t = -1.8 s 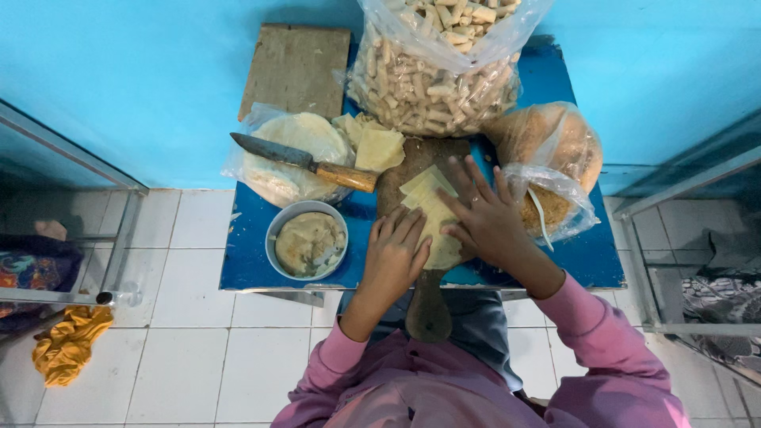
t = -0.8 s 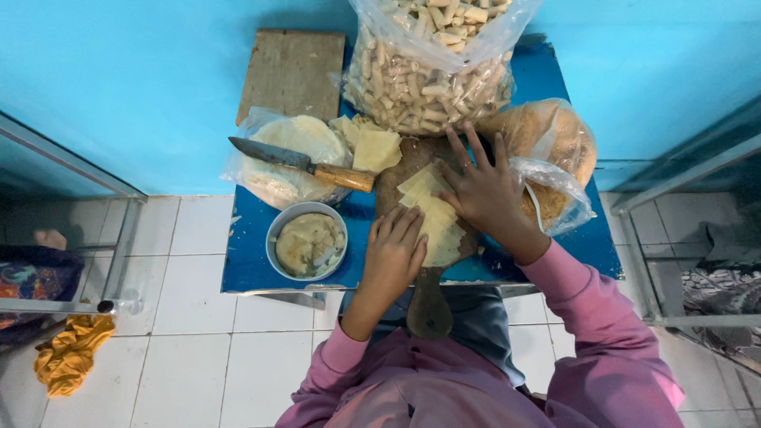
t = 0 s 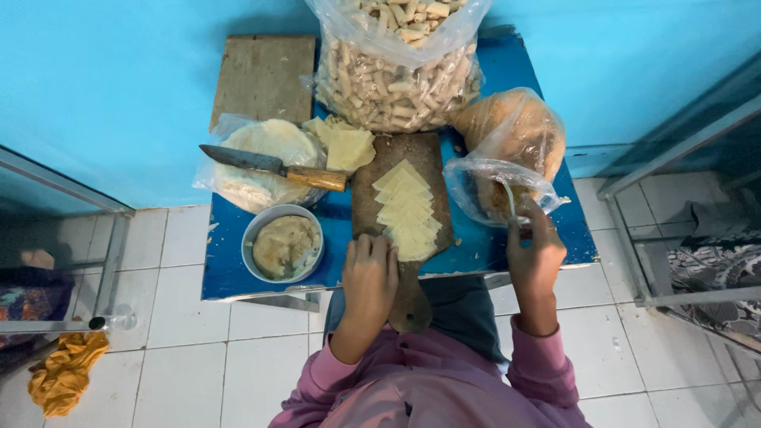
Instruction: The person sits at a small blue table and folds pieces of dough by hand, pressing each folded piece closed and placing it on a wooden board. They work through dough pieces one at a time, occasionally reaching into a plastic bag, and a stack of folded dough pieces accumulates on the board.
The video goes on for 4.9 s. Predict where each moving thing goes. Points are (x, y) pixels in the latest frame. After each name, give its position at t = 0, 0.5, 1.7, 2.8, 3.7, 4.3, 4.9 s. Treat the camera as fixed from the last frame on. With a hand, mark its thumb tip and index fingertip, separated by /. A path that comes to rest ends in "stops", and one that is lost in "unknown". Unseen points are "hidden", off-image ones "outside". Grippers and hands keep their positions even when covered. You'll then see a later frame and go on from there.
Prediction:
small plastic spoon: (510, 200) (533, 202) (441, 249) (537, 227) (516, 208) stops
thin square dough wrapper: (414, 240) (414, 240) (406, 252) (408, 251) (412, 254) (409, 250) (405, 254)
left hand: (394, 251)/(388, 246) (396, 248)/(390, 235) (391, 260)/(384, 250) (397, 263)/(394, 252) (400, 275)/(406, 258) stops
right hand: (513, 221)/(526, 199) (536, 208)/(550, 191) (477, 247)/(481, 228) (555, 230)/(567, 222) (424, 266)/(437, 249) (412, 275)/(428, 257) (426, 265)/(431, 239)

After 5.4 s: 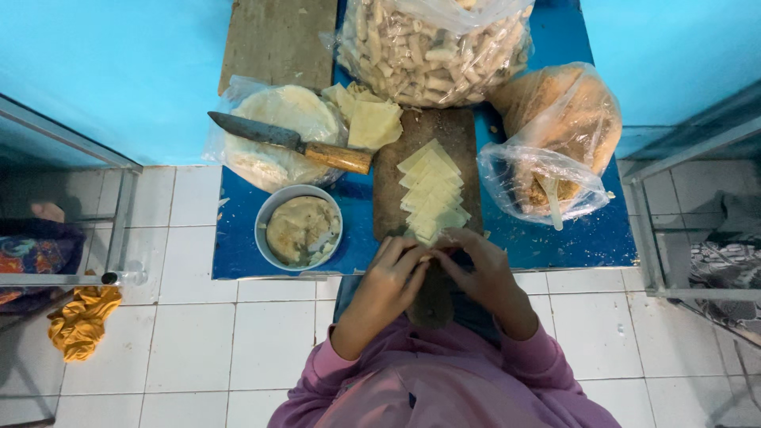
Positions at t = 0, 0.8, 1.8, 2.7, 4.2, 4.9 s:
small plastic spoon: (553, 201) (553, 201) (553, 201) hidden (563, 196) (452, 230)
left hand: (422, 267)/(426, 250) (422, 256)/(423, 246) (416, 230)/(417, 223) (421, 237)/(411, 210) (414, 231)/(404, 200) (404, 237)/(400, 214)
right hand: (437, 258)/(444, 235) (436, 257)/(436, 234) (436, 234)/(429, 214) (496, 185)/(481, 130) (588, 206)/(607, 190) (481, 238)/(493, 217)

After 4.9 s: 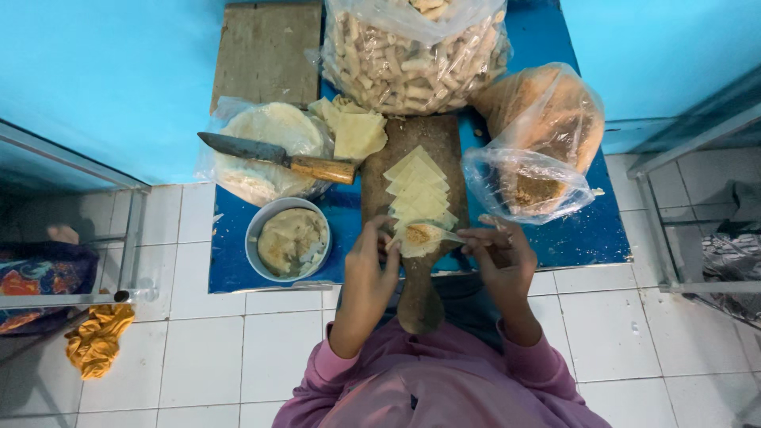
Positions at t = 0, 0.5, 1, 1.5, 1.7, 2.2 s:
small plastic spoon: (445, 234) (446, 234) (455, 230) (545, 201) stops
left hand: (396, 244)/(390, 221) (400, 240)/(395, 222) (405, 242)/(396, 221) (410, 243)/(410, 235) (413, 248)/(413, 237) (413, 251)/(415, 238)
right hand: (474, 240)/(485, 219) (474, 240)/(489, 220) (490, 234)/(505, 217) (547, 218)/(571, 198) (444, 249)/(455, 227) (442, 240)/(458, 210)

